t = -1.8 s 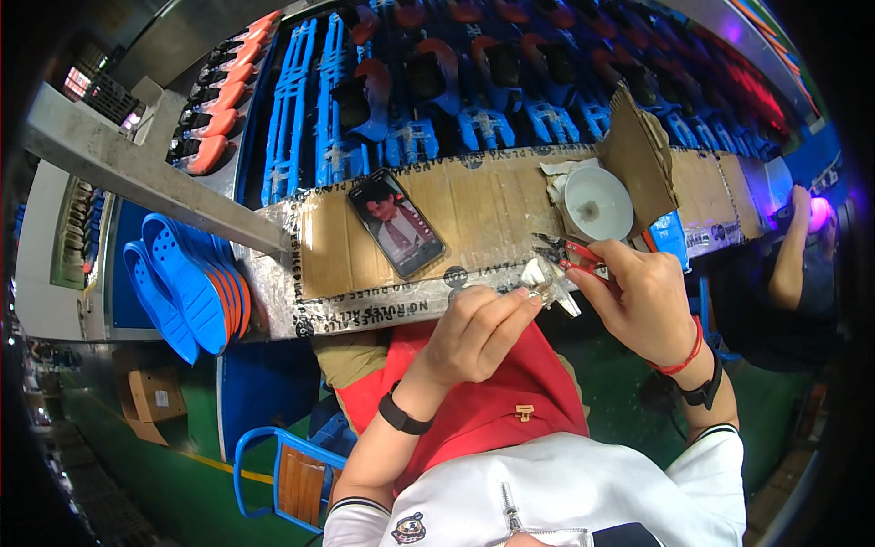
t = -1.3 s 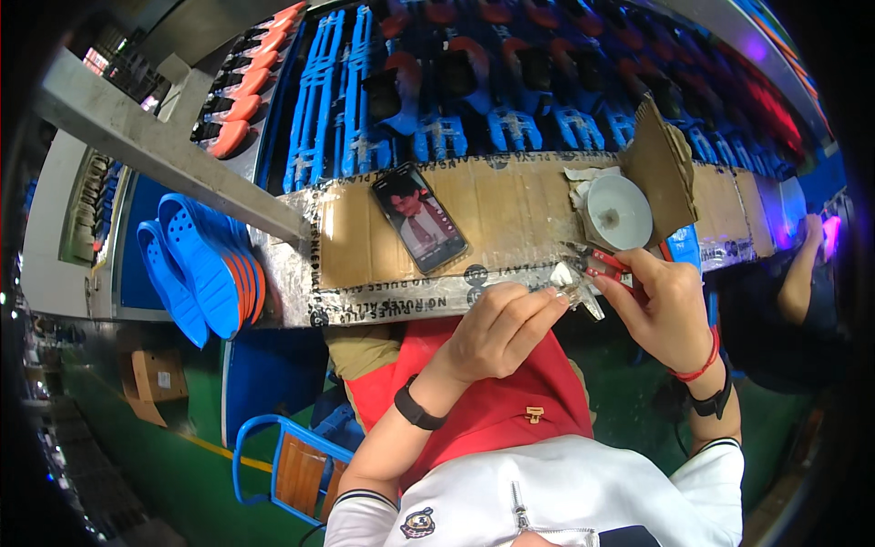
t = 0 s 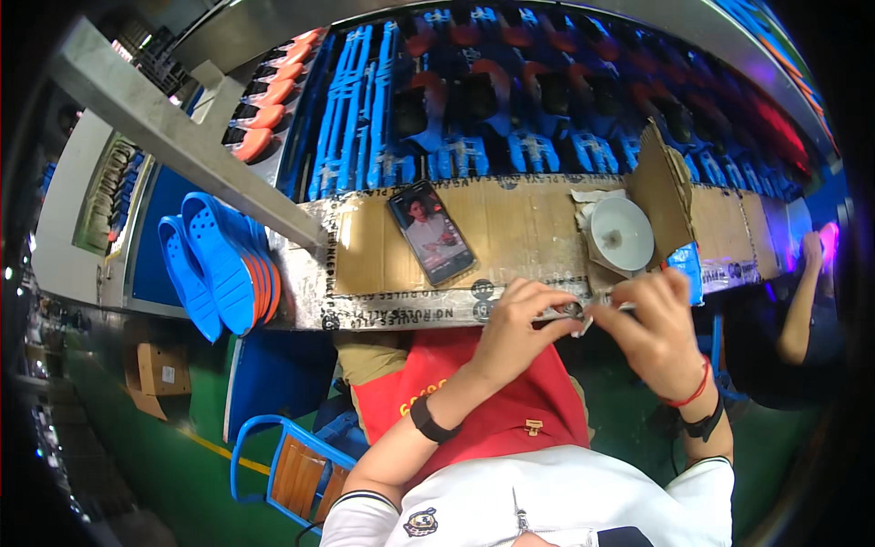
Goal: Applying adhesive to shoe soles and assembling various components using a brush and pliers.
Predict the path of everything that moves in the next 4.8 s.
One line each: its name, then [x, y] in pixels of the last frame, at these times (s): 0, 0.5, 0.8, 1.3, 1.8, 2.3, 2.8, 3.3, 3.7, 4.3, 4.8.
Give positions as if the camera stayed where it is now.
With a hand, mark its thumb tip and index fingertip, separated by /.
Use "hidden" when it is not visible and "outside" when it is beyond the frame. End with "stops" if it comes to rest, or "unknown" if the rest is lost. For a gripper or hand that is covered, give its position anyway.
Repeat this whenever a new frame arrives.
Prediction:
metal tweezers with white swab: [577, 310] [576, 307] [586, 307] [567, 309] [580, 278] [608, 270] [619, 250] [611, 260] [614, 247] [620, 223] [611, 224]
stack of blue and orange soles: [230, 264] [230, 264] [230, 264] [232, 252] [338, 308] [528, 198] [532, 209] stops
stack of blue soles: [185, 278] [185, 278] [185, 278] [185, 278] [185, 278] [185, 278] [185, 278] [197, 267] [265, 312] [330, 235] [339, 235]
left hand: [570, 323]/[569, 297] [390, 294]/[397, 298] [246, 331]/[248, 332] [255, 285]/[264, 279] [369, 405]/[367, 375] [549, 274]/[531, 254] [241, 287]/[199, 299] [204, 306]/[219, 308] [284, 391]/[285, 365] [339, 298]/[342, 288] [511, 313]/[479, 268]
right hand: [615, 328]/[604, 310] [589, 324]/[591, 316] [595, 308]/[603, 303] [574, 314]/[582, 309] [595, 290]/[601, 280] [626, 286]/[631, 278] [635, 268]/[637, 260] [627, 274]/[632, 268] [628, 262]/[633, 256] [628, 230]/[633, 227] [618, 230]/[626, 228]

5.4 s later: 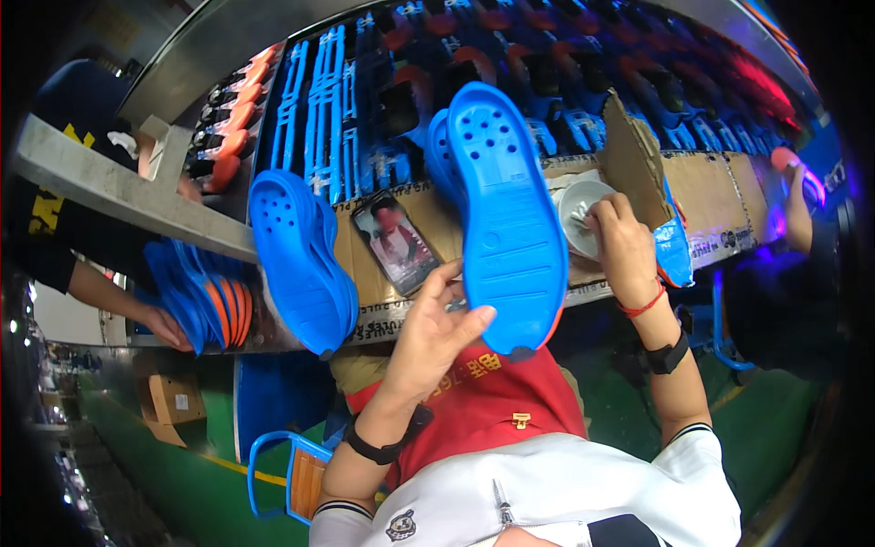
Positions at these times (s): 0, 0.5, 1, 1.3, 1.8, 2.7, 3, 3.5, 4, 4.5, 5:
metal tweezers with white swab: [585, 215] [595, 216] [608, 229] [581, 263] [566, 269] [576, 268] [581, 267] [618, 252] [758, 284] [615, 254] [585, 221]
blue sole with orange heel: [506, 219] [482, 184] [494, 147] [495, 148] [482, 146] [496, 147] [502, 152] [522, 121] hidden hidden hidden
left hand: [495, 314]/[474, 263] [509, 285]/[486, 231] [525, 267]/[489, 215] [523, 272]/[486, 221] [523, 275]/[480, 220] [526, 278]/[493, 228] [525, 282]/[487, 229] [544, 267]/[493, 213] unknown
right hand: [591, 220]/[599, 216] [603, 221]/[607, 216] [627, 242]/[630, 236] [602, 275]/[607, 266] [581, 286]/[589, 272] [594, 280]/[602, 269] [599, 280]/[607, 271] [637, 270]/[646, 263] [768, 304]/[764, 298] [627, 272]/[635, 266] [594, 231]/[600, 227]

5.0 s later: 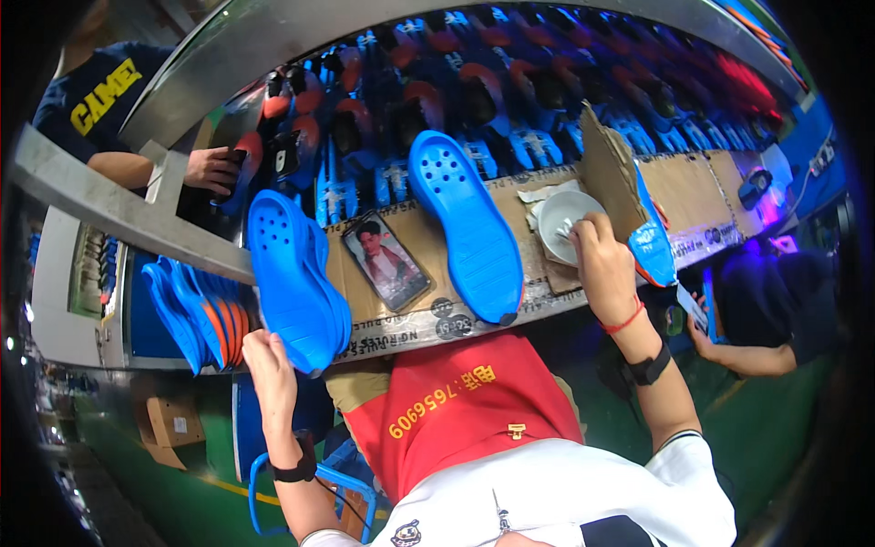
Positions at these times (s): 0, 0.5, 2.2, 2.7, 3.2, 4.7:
metal tweezers with white swab: [567, 230] [560, 228] [604, 252] [729, 278] [656, 272] [562, 251]
blue sole with orange heel: [293, 280] [311, 262] [491, 144] [708, 41] outside hidden
blue sole with orange heel: [469, 227] [469, 227] [469, 227] [469, 227] [469, 227] [438, 166]
left hand: [272, 336]/[267, 338] [359, 353]/[328, 298] [525, 273]/[475, 233] [729, 123]/[669, 68] [591, 255]/[581, 190] [496, 279]/[464, 239]
right hand: [576, 239]/[582, 234] [570, 234]/[575, 230] [624, 263]/[628, 254] [740, 290]/[742, 291] [670, 287]/[676, 281] [578, 263]/[583, 254]

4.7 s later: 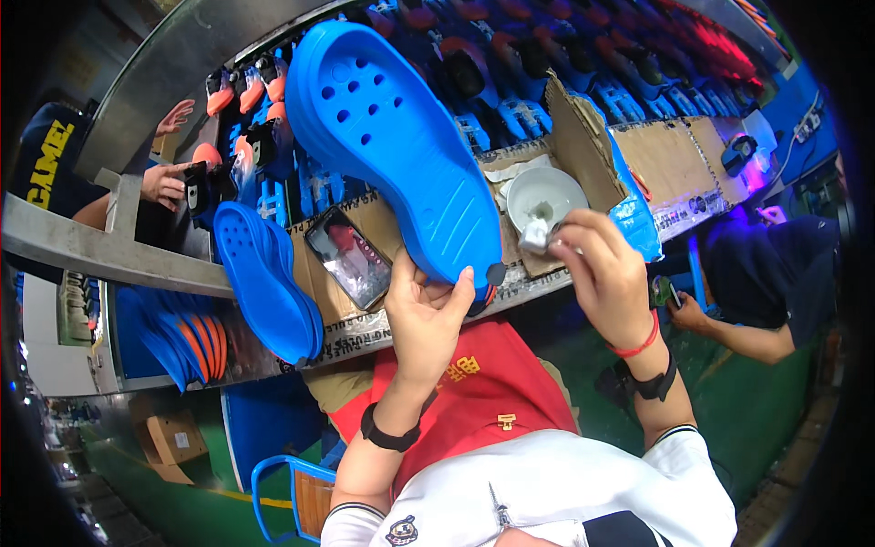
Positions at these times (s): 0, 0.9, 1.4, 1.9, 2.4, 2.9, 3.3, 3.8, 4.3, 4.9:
metal tweezers with white swab: [541, 235] [517, 263] [668, 222] [678, 244] [553, 250] [534, 209] [533, 210] [539, 209] [524, 248] [518, 258]
blue sole with orange heel: [399, 153] [409, 151] [523, 102] hidden hidden hidden hidden hidden hidden hidden
blue sole with orange heel: [262, 283] [262, 283] [262, 283] [262, 283] [262, 283] [262, 283] [237, 266] [401, 171] [417, 140] [423, 145]
left hand: [471, 270]/[433, 230] [478, 277]/[446, 242] [566, 258]/[509, 197] [703, 21]/outside [260, 331]/[236, 325] [245, 325]/[237, 329] [251, 332]/[244, 301] [447, 268]/[404, 219] [474, 259]/[428, 217] [475, 264]/[423, 219]
right hand: [559, 248]/[565, 237] [536, 277]/[543, 262] [681, 241]/[688, 236] [690, 257]/[694, 252] [569, 263]/[576, 254] [546, 219]/[548, 213] [544, 215]/[548, 209] [554, 218]/[557, 211] [542, 264]/[548, 251] [538, 269]/[543, 254]

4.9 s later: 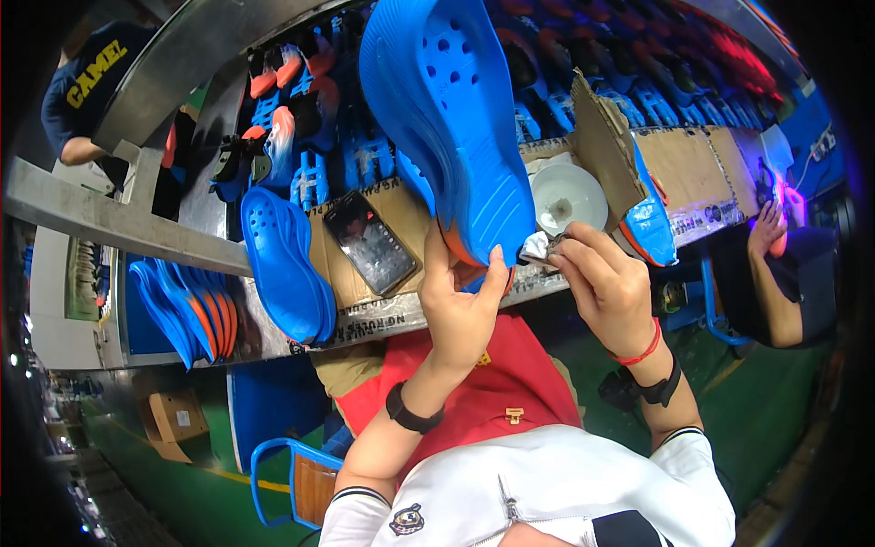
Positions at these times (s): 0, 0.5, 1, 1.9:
metal tweezers with white swab: [540, 248] [655, 217] [679, 240] [553, 204]
blue sole with orange heel: [454, 130] [514, 92] hidden hidden
blue sole with orange heel: [414, 178] [414, 178] [414, 178] [448, 201]
left hand: [498, 251]/[449, 203] [549, 235]/[487, 176] outside [442, 264]/[444, 232]
right hand: [559, 260]/[565, 245] [671, 239]/[678, 233] [688, 257]/[693, 252] [562, 214]/[567, 206]

